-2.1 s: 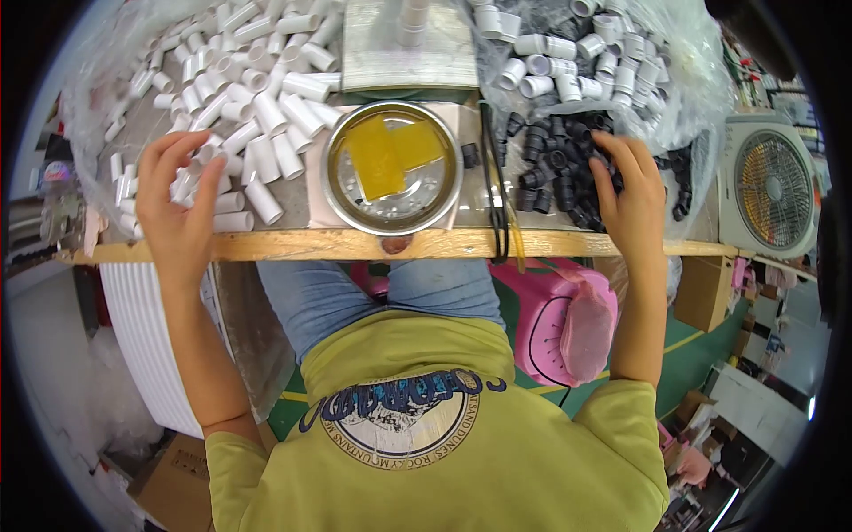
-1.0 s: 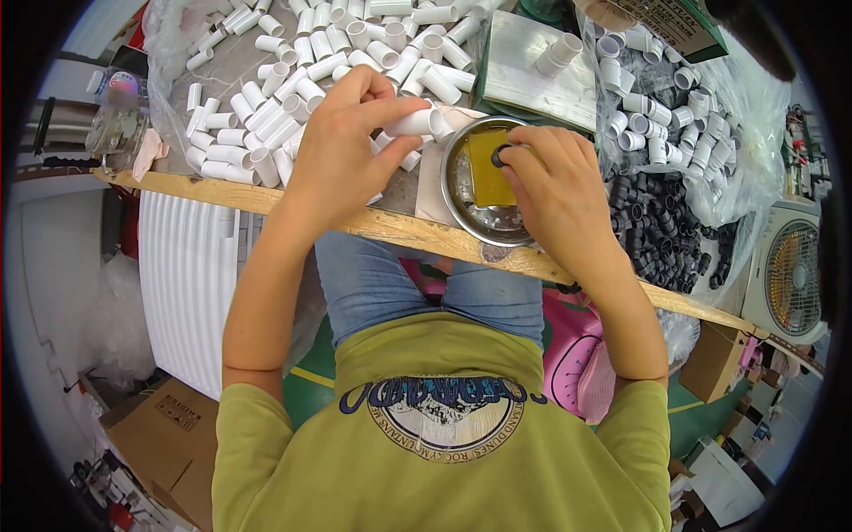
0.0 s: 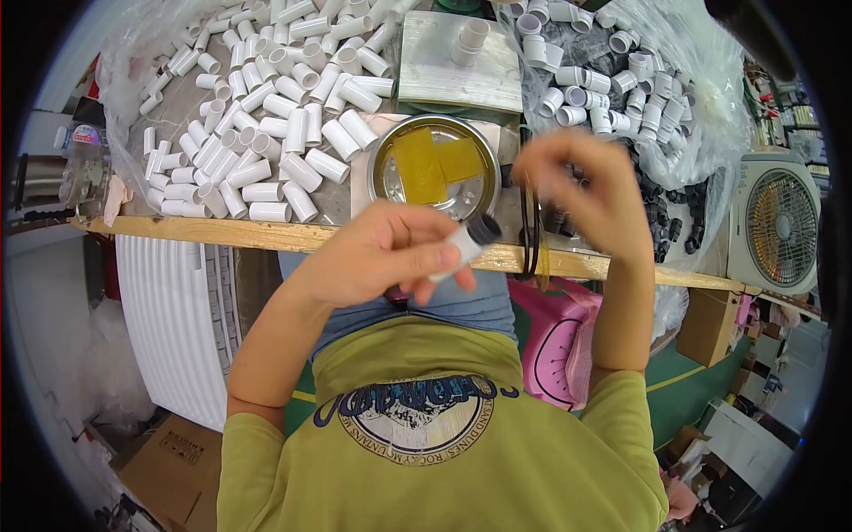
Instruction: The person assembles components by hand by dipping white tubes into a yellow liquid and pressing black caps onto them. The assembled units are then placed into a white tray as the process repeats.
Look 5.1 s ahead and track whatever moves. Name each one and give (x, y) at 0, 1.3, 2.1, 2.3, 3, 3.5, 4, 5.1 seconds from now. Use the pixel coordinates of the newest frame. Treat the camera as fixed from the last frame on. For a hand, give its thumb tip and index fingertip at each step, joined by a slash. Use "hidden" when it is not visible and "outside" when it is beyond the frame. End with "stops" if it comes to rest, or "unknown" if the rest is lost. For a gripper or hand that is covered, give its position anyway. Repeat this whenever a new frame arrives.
white tube assembly: (469, 41) (469, 41) (447, 231) (441, 360) (618, 432) (663, 483) hidden (452, 183)
white tube: (454, 253) (495, 117) (469, 40) stops
short white sleeve: hidden (538, 145) (500, 236) hidden hidden hidden hidden hidden
white tube: hidden hidden hidden (356, 130) (356, 130) (356, 130) (339, 146) hidden
black plastic insert: hidden hidden hidden hidden (554, 152) (501, 143) (416, 159) hidden
left hand: (452, 253)/(465, 258) (490, 124)/(493, 79) (440, 261)/(434, 226) (431, 359)/(458, 341) (597, 509)/(639, 426) (633, 483)/(664, 437) (299, 142)/(330, 123) (465, 194)/(472, 147)
right hand: (542, 168)/(535, 151) (507, 139)/(509, 103) (453, 242)/(458, 215) (461, 373)/(450, 335) (552, 160)/(558, 144) (519, 154)/(519, 140) (434, 176)/(427, 165) (471, 217)/(453, 126)

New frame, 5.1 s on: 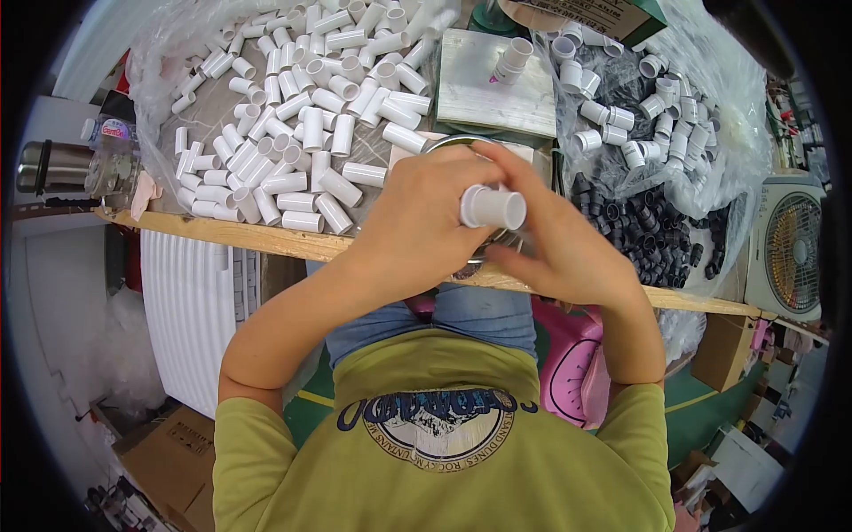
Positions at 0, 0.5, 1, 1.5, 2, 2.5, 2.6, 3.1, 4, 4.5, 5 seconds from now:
white tube assembly: (490, 207) (450, 36) (479, 281) (480, 302) (390, 152) (318, 173) (321, 179) (327, 196) (438, 179) (504, 153) (399, 136)
white tube: (513, 61) (511, 61) (500, 235) (498, 267) (395, 131) (337, 138) (341, 145) (347, 161) (469, 165) (517, 133) (438, 140)
white tube: hidden hidden (507, 67) (507, 67) (507, 67) (507, 67) (507, 67) (507, 67) (507, 67) (507, 67) (474, 174)
white tube: (403, 138) (403, 138) (403, 138) (403, 138) (383, 143) (362, 147) (366, 154) (378, 170) (494, 188) (502, 119) (506, 66)
black plastic insert: hidden hidden hidden hidden hidden (537, 176) (538, 175) (454, 164) (523, 171) hidden hidden
left hand: (501, 219)/(510, 174) (474, 65)/(466, 35) (467, 264)/(496, 194) (481, 280)/(511, 206) (384, 145)/(394, 116) (361, 175)/(347, 133) (363, 181)/(349, 139) (370, 199)/(356, 153) (489, 207)/(479, 165) (510, 169)/(506, 119) (446, 180)/(462, 140)
right hand: (505, 241)/(492, 152) (493, 87)/(519, 43) (503, 238)/(510, 214) (499, 282)/(518, 248) (549, 200)/(553, 193) (556, 182)/(557, 172) (550, 181)/(549, 172) (471, 178)/(470, 165) (594, 151)/(585, 124) (531, 180)/(529, 146) (513, 174)/(504, 145)

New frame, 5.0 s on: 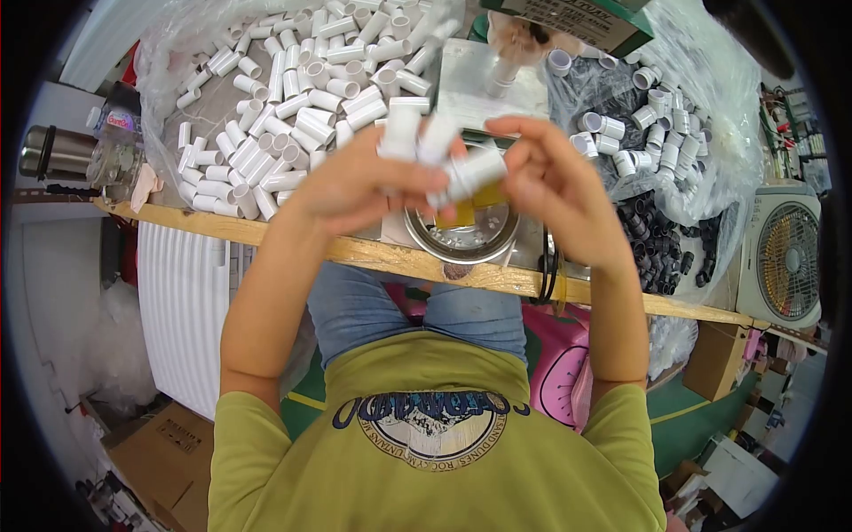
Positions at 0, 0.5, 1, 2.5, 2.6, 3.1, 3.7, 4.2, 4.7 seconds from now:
white tube assembly: (399, 137) (337, 282) (191, 277) hidden hidden hidden hidden hidden hidden
white tube: (435, 142) (371, 280) (211, 263) hidden hidden hidden hidden hidden hidden
white tube: (469, 176) (385, 335) hidden hidden hidden hidden hidden hidden hidden
white tube: (395, 126) (395, 126) (395, 126) (403, 126) (399, 132) (396, 169) (490, 172) (519, 154) (513, 147)
black plastic insert: hidden hidden hidden (582, 200) (571, 186) (451, 171) (523, 162) (551, 150) hidden
short white sleeve: hidden hidden hidden hidden hidden hidden hidden (577, 170) (537, 167)
left hand: (442, 181)/(458, 144) (391, 323)/(374, 275) (217, 277)/(205, 267) (391, 135)/(394, 115) (389, 137)/(392, 114) (403, 184)/(398, 156) (492, 192)/(487, 161) (521, 168)/(514, 149) (517, 154)/(515, 120)
right hand: (506, 177)/(498, 150) (414, 319)/(401, 305) (472, 272)/(466, 237) (577, 208)/(585, 190) (562, 199)/(569, 187) (470, 184)/(465, 170) (573, 148)/(585, 128) (561, 160)/(574, 139) (529, 163)/(538, 142)

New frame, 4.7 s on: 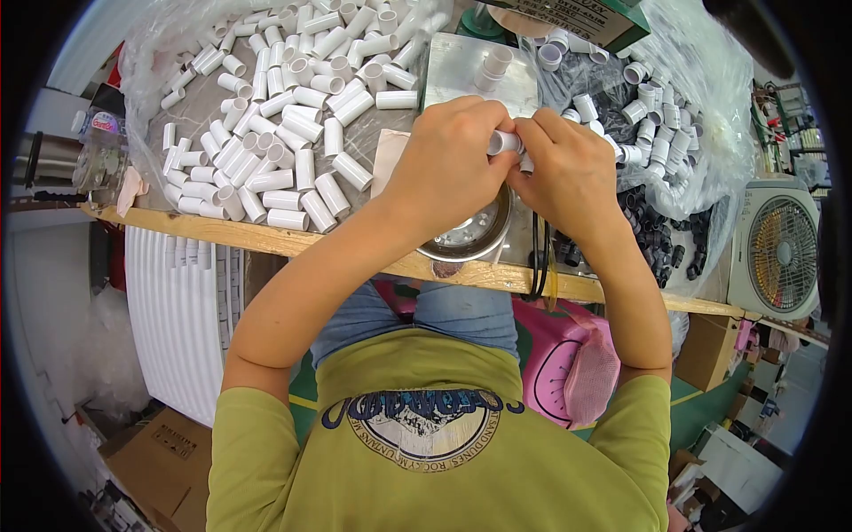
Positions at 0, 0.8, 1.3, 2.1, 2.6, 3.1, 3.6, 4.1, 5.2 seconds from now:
white tube: (491, 69) (492, 222) (472, 350) (399, 101) (342, 159) (376, 188) (442, 182) (462, 50) (409, 147)
white tube: (503, 142) (488, 69) (488, 69) (488, 69) (488, 69) (488, 69) (488, 69) (496, 60) (432, 121)
short white sleeve: (527, 162) (541, 226) hidden hidden hidden (493, 159) hidden hidden hidden
white tube: (397, 100) (397, 100) (397, 100) (388, 126) (381, 147) (419, 175) (508, 191) (477, 41) (490, 67)
black plastic insert: hidden hidden hidden (570, 171) (431, 173) (450, 164) hidden hidden hidden
left hand: (507, 149)/(505, 115) (472, 237)/(498, 236) (470, 352)/(483, 339) (381, 110)/(384, 91) (370, 165)/(376, 136) (408, 198)/(410, 164) (490, 194)/(499, 185) (469, 65)/(465, 39) (419, 149)/(420, 106)
right hand: (519, 159)/(528, 137) (529, 217)/(508, 182) (498, 350)/(497, 321) (582, 174)/(581, 163) (444, 160)/(444, 157) (457, 157)/(450, 152) (493, 217)/(498, 154) (488, 82)/(502, 59) (555, 178)/(561, 170)

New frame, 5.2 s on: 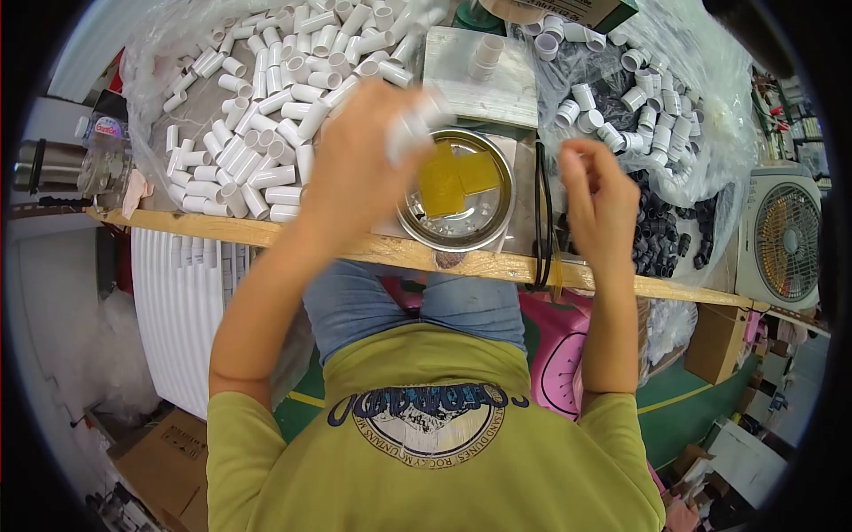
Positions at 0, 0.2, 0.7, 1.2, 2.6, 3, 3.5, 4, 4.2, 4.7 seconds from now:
white tube: (406, 137) (381, 53) (315, 115) (436, 233) (483, 122) (522, 145) (447, 41) (408, 135) (414, 146) (362, 245)
white tube: (427, 110) (401, 107) (341, 101) (463, 196) (508, 103) (537, 127) (433, 20) (430, 128) (418, 115) (368, 207)
white tube: (485, 59) (485, 59) (485, 59) (485, 59) (485, 59) (485, 59) (494, 54) (468, 158) (472, 162) (414, 240)
white tube: hidden hidden (377, 116) (475, 162) (524, 125) (500, 88) (471, 49) (489, 64) stops
black plastic insert: hidden hidden (434, 149) (500, 154) (554, 120) hidden hidden hidden hidden hidden
short white sleeve: hidden hidden hidden hidden hidden hidden hidden (509, 190) (525, 166) (482, 236)
left hand: (416, 139)/(415, 96) (380, 71)/(374, 44) (365, 125)/(352, 92) (443, 189)/(452, 158) (518, 140)/(508, 103) (518, 146)/(535, 117) (457, 61)/(432, 18) (459, 158)/(460, 129) (463, 178)/(453, 138) (401, 260)/(404, 217)
right hand: (555, 165)/(560, 156) (561, 159)/(565, 153) (448, 159)/(448, 151) (516, 156)/(507, 149) (565, 131)/(567, 105) (550, 150)/(557, 133) (491, 78)/(497, 53) (483, 151)/(464, 130) (478, 151)/(466, 144) (428, 236)/(428, 212)

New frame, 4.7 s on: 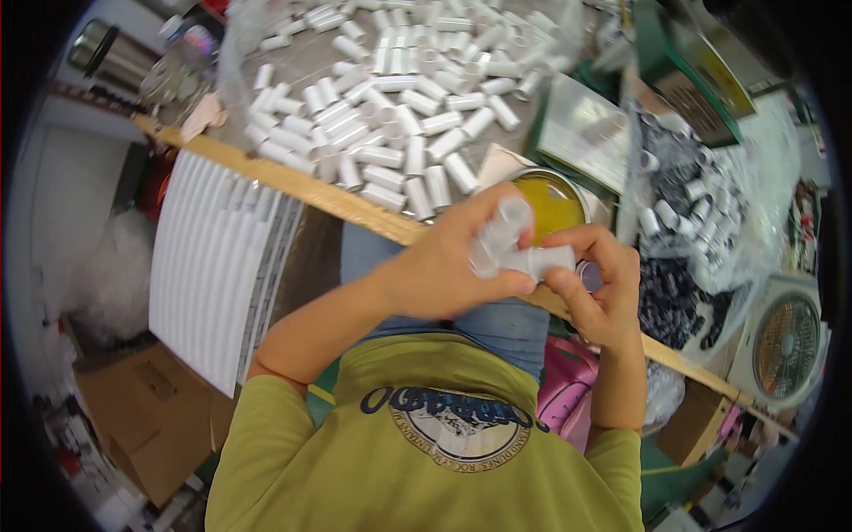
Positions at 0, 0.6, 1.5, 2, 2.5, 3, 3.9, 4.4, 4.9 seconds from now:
white tube: (487, 253) (196, 180) hidden hidden hidden hidden hidden hidden hidden
white tube: (604, 128) (604, 128) (604, 128) (604, 128) (604, 128) (604, 128) (604, 128) (610, 127) (581, 253)
white tube: hidden hidden hidden hidden hidden (467, 165) (572, 216) (582, 92) (631, 142)
black plastic insert: hidden hidden hidden hidden (674, 275) (549, 197) hidden hidden hidden
left hand: (519, 276)/(535, 241) (211, 189)/(202, 182) (202, 175)/(188, 174) (275, 217)/(218, 194) (302, 175)/(288, 157) (444, 173)/(456, 154) (572, 229)/(576, 201) (588, 123)/(584, 105) (561, 271)/(571, 245)
right hand: (545, 263)/(547, 242) (655, 258)/(654, 245) (644, 303)/(654, 286) (641, 301)/(656, 278) (671, 281)/(679, 271) (556, 212)/(558, 206) (579, 227)/(576, 178) (589, 142)/(617, 124) (578, 258)/(586, 243)

